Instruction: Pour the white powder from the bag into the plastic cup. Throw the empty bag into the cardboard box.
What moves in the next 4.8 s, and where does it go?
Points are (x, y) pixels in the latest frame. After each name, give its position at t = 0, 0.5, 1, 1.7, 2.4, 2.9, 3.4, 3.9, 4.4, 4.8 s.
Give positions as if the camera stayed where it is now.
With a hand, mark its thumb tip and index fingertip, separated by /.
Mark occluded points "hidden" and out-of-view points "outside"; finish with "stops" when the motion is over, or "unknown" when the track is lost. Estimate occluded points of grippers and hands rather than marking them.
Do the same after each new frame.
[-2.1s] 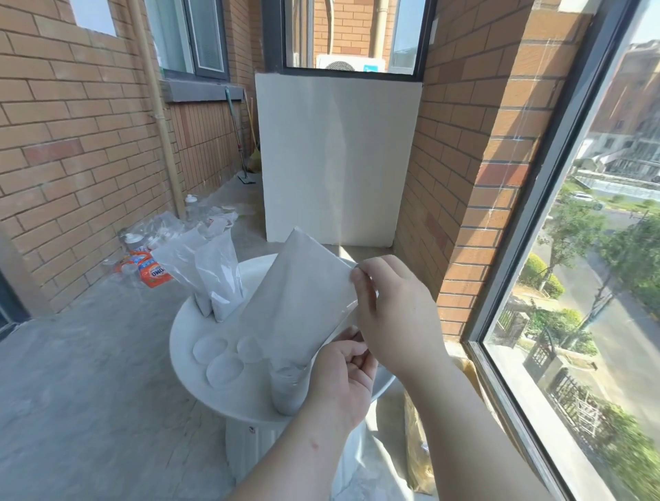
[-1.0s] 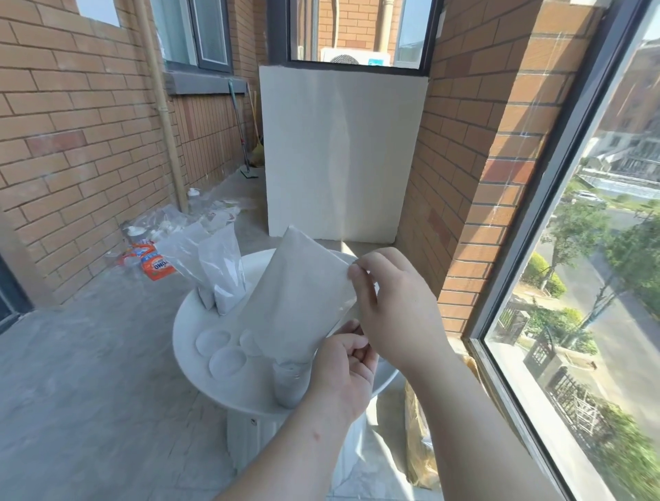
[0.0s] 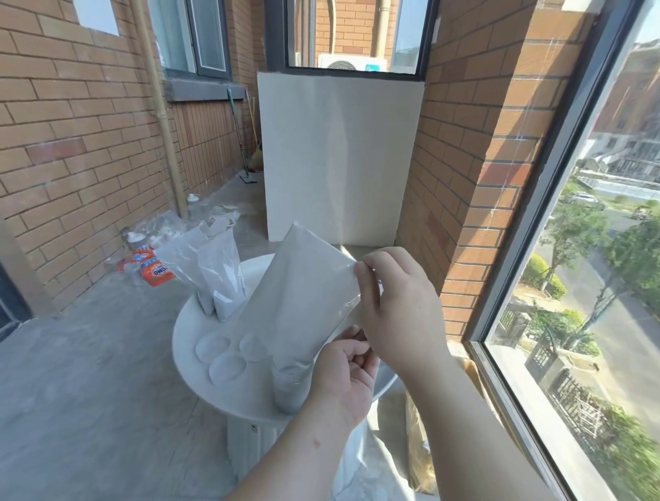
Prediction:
translucent plastic powder bag: (299, 294) (297, 300) (296, 301) (298, 298) (296, 301) (317, 289) (416, 290) (504, 370) (479, 321) (480, 315)
left hand: (371, 352)/(366, 325) (372, 354)/(363, 334) (372, 355)/(363, 333) (373, 354)/(365, 331) (373, 356)/(367, 330) (368, 343)/(367, 320) (397, 292)/(398, 289) (496, 350)/(497, 358) (479, 311)/(472, 313) (469, 311)/(466, 309)
right hand: (364, 263)/(362, 275) (362, 267)/(359, 278) (361, 267)/(358, 279) (365, 266)/(362, 277) (362, 269)/(360, 278) (392, 272)/(381, 283) (470, 328)/(457, 328) (541, 411)/(533, 410) (531, 396)/(523, 388) (527, 393)/(528, 387)

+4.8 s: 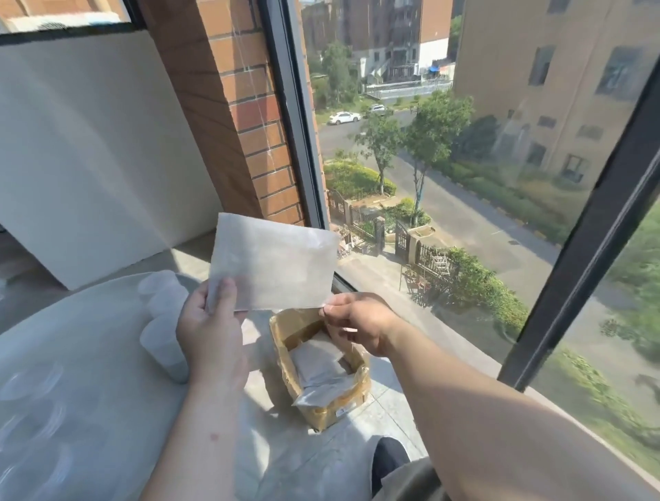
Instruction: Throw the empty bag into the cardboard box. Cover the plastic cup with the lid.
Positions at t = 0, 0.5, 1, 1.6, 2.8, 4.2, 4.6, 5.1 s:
translucent plastic powder bag: (274, 263) (303, 283) (323, 348) (307, 361) stops
clear plastic cup: (31, 477) (31, 477) (31, 477) (31, 477) (40, 489) (43, 399) (64, 401) (64, 390)
left hand: (228, 279)/(230, 276) (272, 289)/(274, 288) (313, 359)/(320, 350) (269, 331)/(281, 315) outside (2, 355)/(6, 357) (12, 357)/outside outside/(27, 349)
right hand: (327, 314)/(325, 309) (349, 313)/(356, 295) (347, 341)/(342, 335) (301, 288)/(299, 295) outside/(44, 475) (2, 453)/(29, 397) (28, 439)/(61, 381) (47, 439)/(75, 390)

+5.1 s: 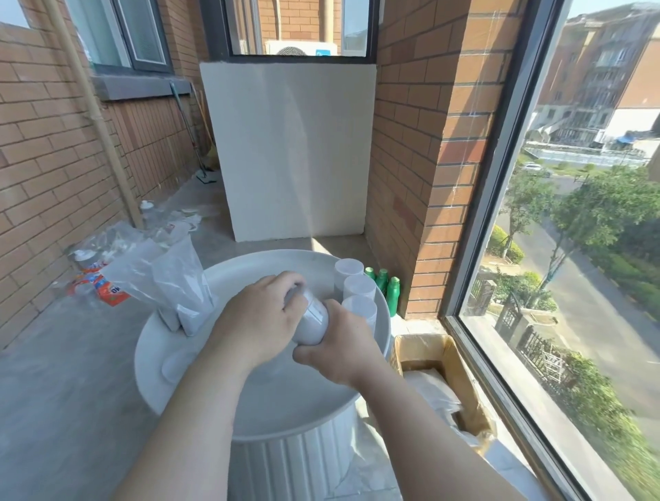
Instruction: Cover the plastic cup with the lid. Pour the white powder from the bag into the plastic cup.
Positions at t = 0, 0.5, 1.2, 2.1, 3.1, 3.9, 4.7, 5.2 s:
clear plastic cup: (310, 322) (310, 323) (294, 315) (318, 293) (323, 284) stops
round clear plastic lid: (296, 301) (299, 300) hidden (322, 273) stops
translucent plastic powder bag: (184, 283) (184, 283) (184, 283) (184, 283) (184, 283) (184, 283) (286, 247) (338, 325)
left hand: (298, 287)/(306, 284) (310, 282)/(313, 289) (223, 293)/(232, 312) (219, 285)/(241, 295) (231, 292)/(255, 326) (89, 270)/(123, 268) (144, 257)/(166, 264) (254, 265)/(269, 279)
right hand: (296, 351)/(314, 325) (287, 356)/(306, 329) (292, 325)/(293, 286) (330, 293)/(317, 269) (293, 275)/(280, 310) (174, 257)/(138, 238) (272, 181)/(274, 190) (337, 257)/(342, 274)

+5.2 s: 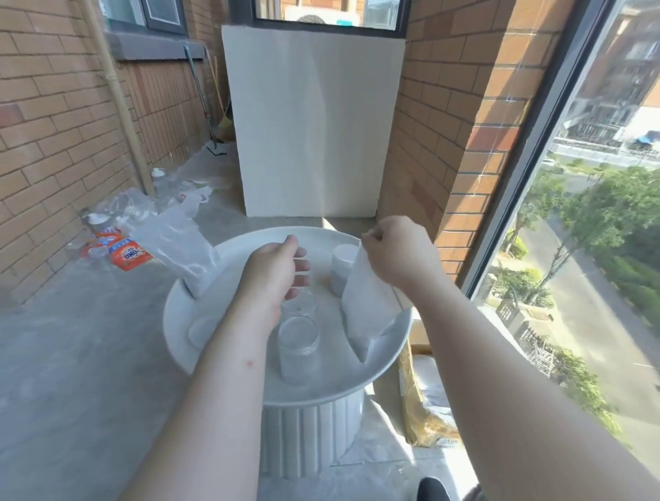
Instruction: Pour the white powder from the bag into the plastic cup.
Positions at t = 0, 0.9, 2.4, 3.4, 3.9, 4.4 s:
translucent plastic powder bag: (369, 303) (373, 325) (368, 327) (365, 316) (368, 316) (372, 326)
left hand: (292, 238)/(306, 253) (374, 270)/(362, 275) (372, 285)/(355, 274) (337, 282)/(332, 266) (356, 267)/(354, 261) (380, 292)/(375, 299)
right hand: (374, 235)/(378, 253) (374, 284)/(375, 291) (369, 292)/(370, 302) (384, 286)/(384, 299) (398, 282)/(396, 290) (398, 278)/(393, 286)

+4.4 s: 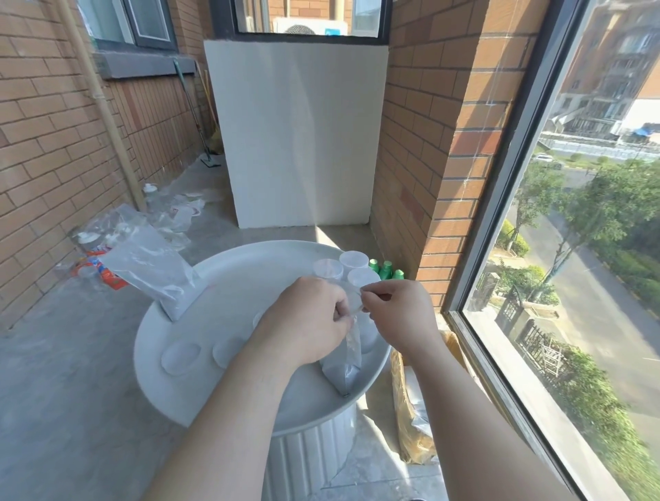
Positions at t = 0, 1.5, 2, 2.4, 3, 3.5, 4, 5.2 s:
translucent plastic powder bag: (344, 349) (355, 274) (339, 302) (326, 310) (320, 313) (312, 314) stops
left hand: (349, 314)/(344, 322) (254, 282)/(265, 282) (355, 363)/(350, 327) (347, 371)/(348, 334) (349, 365)/(347, 325) (354, 359)/(354, 319) (356, 354)/(354, 319) (357, 355)/(358, 313)
right hand: (371, 297)/(367, 305) (420, 271)/(383, 299) (403, 268)/(388, 288) (374, 279)/(372, 291) (366, 277)/(366, 289) (355, 278)/(357, 281) (351, 276)/(351, 277) (365, 272)/(356, 288)

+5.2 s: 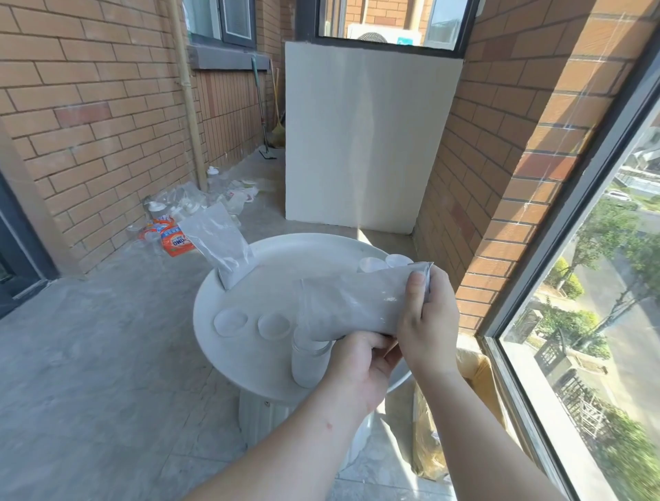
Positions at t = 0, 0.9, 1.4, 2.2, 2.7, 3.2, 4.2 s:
translucent plastic powder bag: (357, 302) (352, 297) (350, 294) (344, 301) (343, 301) (342, 300) (348, 300)
left hand: (398, 348)/(403, 309) (389, 349)/(394, 318) (384, 352)/(387, 324) (385, 346)/(387, 320) (385, 347)/(386, 319) (389, 344)/(392, 316) (401, 341)/(407, 314)
right hand: (420, 271)/(407, 285) (417, 254)/(407, 263) (416, 251)/(403, 260) (413, 254)/(400, 263) (413, 256)/(398, 264) (409, 256)/(396, 263) (412, 258)/(408, 255)

